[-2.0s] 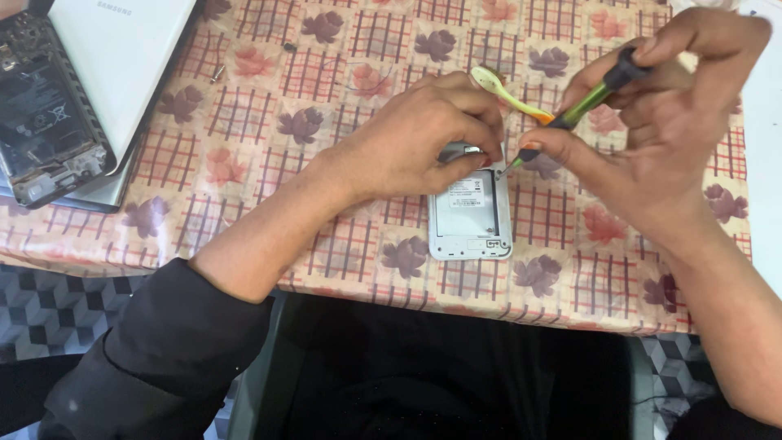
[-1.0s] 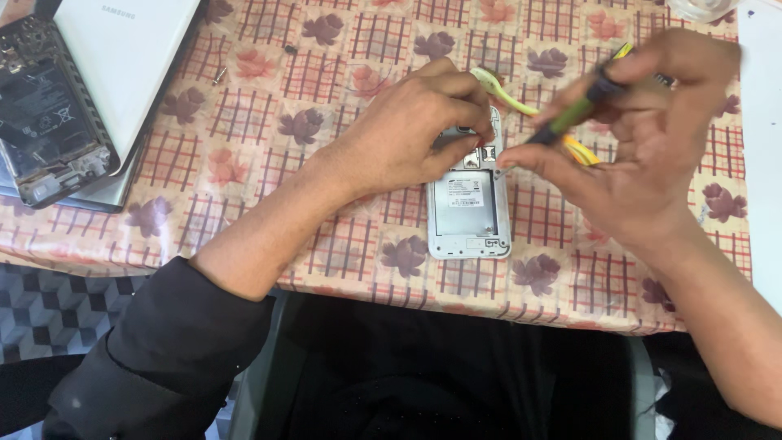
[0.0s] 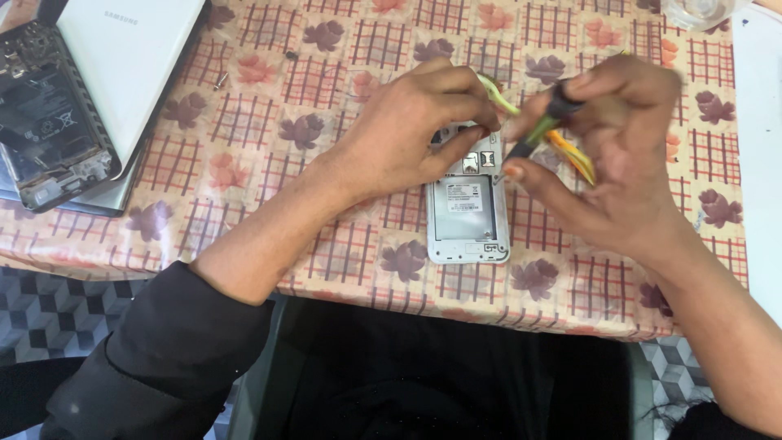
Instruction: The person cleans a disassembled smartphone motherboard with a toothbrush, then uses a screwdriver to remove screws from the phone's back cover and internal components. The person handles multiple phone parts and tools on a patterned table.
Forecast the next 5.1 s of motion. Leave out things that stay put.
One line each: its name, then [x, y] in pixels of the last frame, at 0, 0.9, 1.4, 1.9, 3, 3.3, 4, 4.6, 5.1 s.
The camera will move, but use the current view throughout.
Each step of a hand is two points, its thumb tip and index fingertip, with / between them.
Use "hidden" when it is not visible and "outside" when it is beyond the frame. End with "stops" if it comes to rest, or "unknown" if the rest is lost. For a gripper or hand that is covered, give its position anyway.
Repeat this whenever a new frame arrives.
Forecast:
green and black screwdriver: [539, 132] [549, 115] [551, 119] [552, 112] [554, 112] [554, 117] [597, 74] [560, 67] [542, 72]
left hand: [479, 137]/[489, 125] [477, 137]/[478, 132] [472, 139]/[476, 132] [472, 137]/[476, 132] [466, 137]/[462, 113] [471, 135]/[462, 114] [471, 139]/[469, 119] [473, 149]/[487, 117] [473, 151]/[476, 128]
right hand: [510, 159]/[588, 73] [516, 146]/[601, 65] [524, 161]/[586, 69] [536, 134]/[601, 59] [534, 135]/[592, 66] [546, 138]/[613, 46] [583, 105]/[682, 9] [541, 95]/[633, 27] [534, 94]/[603, 23]

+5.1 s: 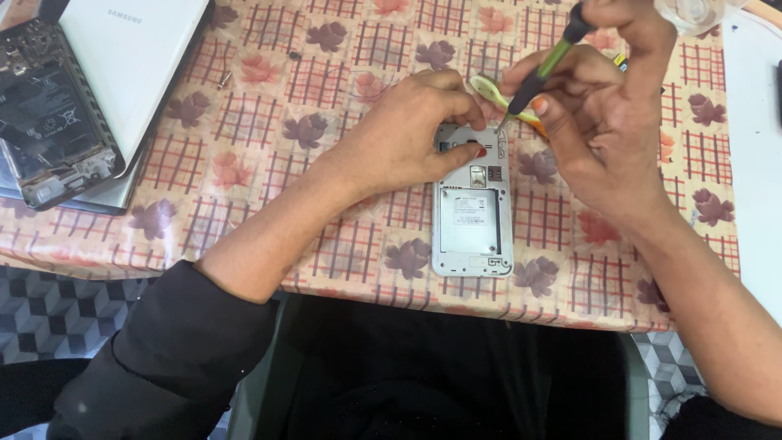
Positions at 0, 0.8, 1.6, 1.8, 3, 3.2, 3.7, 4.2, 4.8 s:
green and black screwdriver: [541, 75] [566, 82] [541, 83] [551, 79] [548, 71] [568, 78] [555, 81] [564, 76] [561, 74]
left hand: [473, 152]/[476, 130] [475, 152]/[473, 129] [470, 156]/[483, 115] [473, 153]/[487, 106] [473, 156]/[487, 119] [475, 154]/[483, 119] [473, 116]/[486, 112] [473, 101]/[485, 99] [469, 114]/[486, 106]
right hand: [534, 96]/[600, 27] [540, 82]/[636, 15] [529, 110]/[600, 40] [531, 96]/[616, 25] [556, 71]/outside [545, 74]/[647, 9] [533, 90]/[618, 33] [547, 97]/[628, 34] [533, 105]/[620, 35]

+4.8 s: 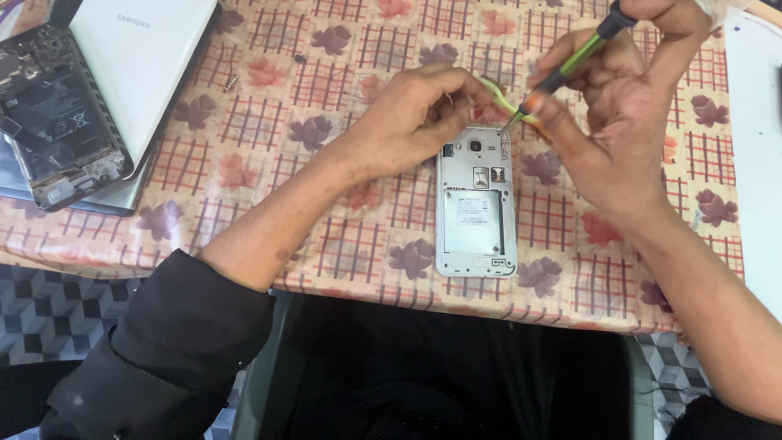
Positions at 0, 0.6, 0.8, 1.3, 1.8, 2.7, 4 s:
green and black screwdriver: [563, 72] [563, 71] [571, 78] [568, 72] [562, 72] [571, 67] [519, 75]
left hand: [471, 113]/[488, 105] [470, 120]/[485, 114] [471, 118]/[485, 113] [468, 119]/[482, 114] [468, 118]/[484, 113] [465, 118]/[480, 115] [446, 84]/[465, 84]
right hand: [536, 103]/[621, 33] [547, 85]/[632, 24] [551, 91]/[634, 34] [546, 93]/[626, 36] [547, 92]/[632, 35] [553, 88]/[655, 30] [507, 86]/[584, 40]

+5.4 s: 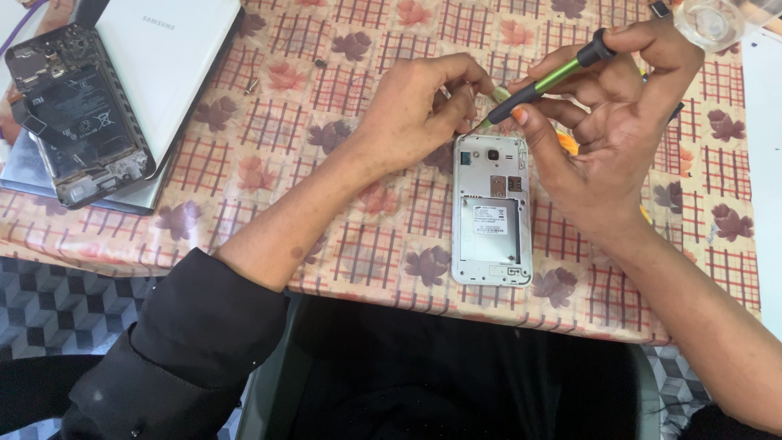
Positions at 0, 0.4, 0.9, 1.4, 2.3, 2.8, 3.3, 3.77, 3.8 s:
green and black screwdriver: [538, 88] [536, 89] [533, 92] [484, 83] [496, 69] [493, 74] [495, 72] [503, 72] [505, 74]
left hand: [465, 90]/[484, 91] [464, 92]/[483, 92] [465, 91]/[483, 92] [457, 107]/[477, 89] [456, 92]/[477, 93] [450, 96]/[474, 86] [449, 98]/[474, 89] [459, 106]/[475, 95] [463, 105]/[474, 97]
right hand: [523, 99]/[606, 58] [521, 99]/[605, 59] [522, 106]/[600, 64] [487, 102]/[529, 34] [501, 63]/[559, 8] [500, 77]/[546, 13] [478, 88]/outside [478, 92]/[554, 9] [478, 92]/[552, 9]

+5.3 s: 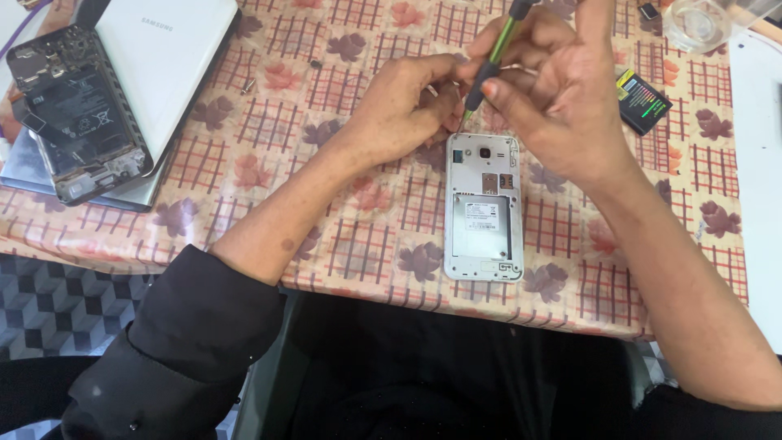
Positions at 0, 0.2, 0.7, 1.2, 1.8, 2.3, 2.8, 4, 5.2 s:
green and black screwdriver: [492, 64] [498, 69] [496, 66] [498, 65] [507, 59] [523, 73] [517, 83] [518, 90] [538, 105]
right hand: [482, 83]/outside [483, 92]/outside [484, 81]/outside [479, 82]/outside [503, 84]/outside [513, 96]/outside [510, 110]/[543, 12] [498, 110]/[553, 19] [510, 112]/[582, 43]

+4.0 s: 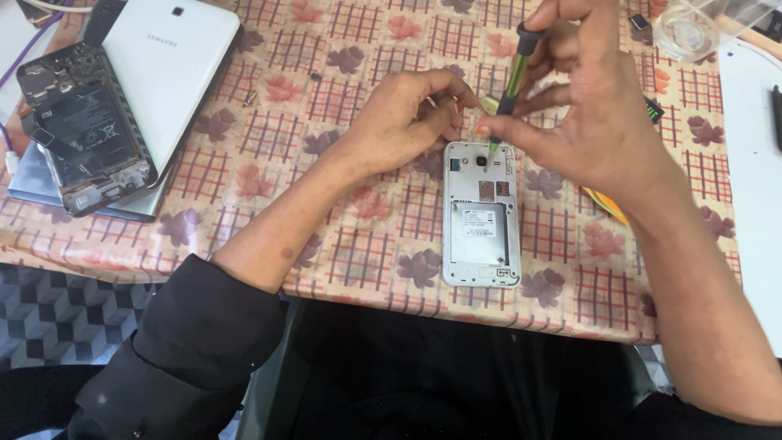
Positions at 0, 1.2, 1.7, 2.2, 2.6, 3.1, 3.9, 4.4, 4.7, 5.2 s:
green and black screwdriver: [511, 95] [531, 110] [512, 116] [528, 110] [530, 103] [522, 107] [516, 104] [515, 106] [519, 104] [528, 96]
right hand: [492, 115]/[542, 26] [504, 117]/[571, 50] [506, 131]/[545, 71] [500, 127]/[576, 51] [504, 127]/[571, 43] [501, 149]/[544, 52] [505, 133]/[557, 44] [502, 128]/[553, 41] [502, 129]/[560, 49] [514, 113]/[582, 40]

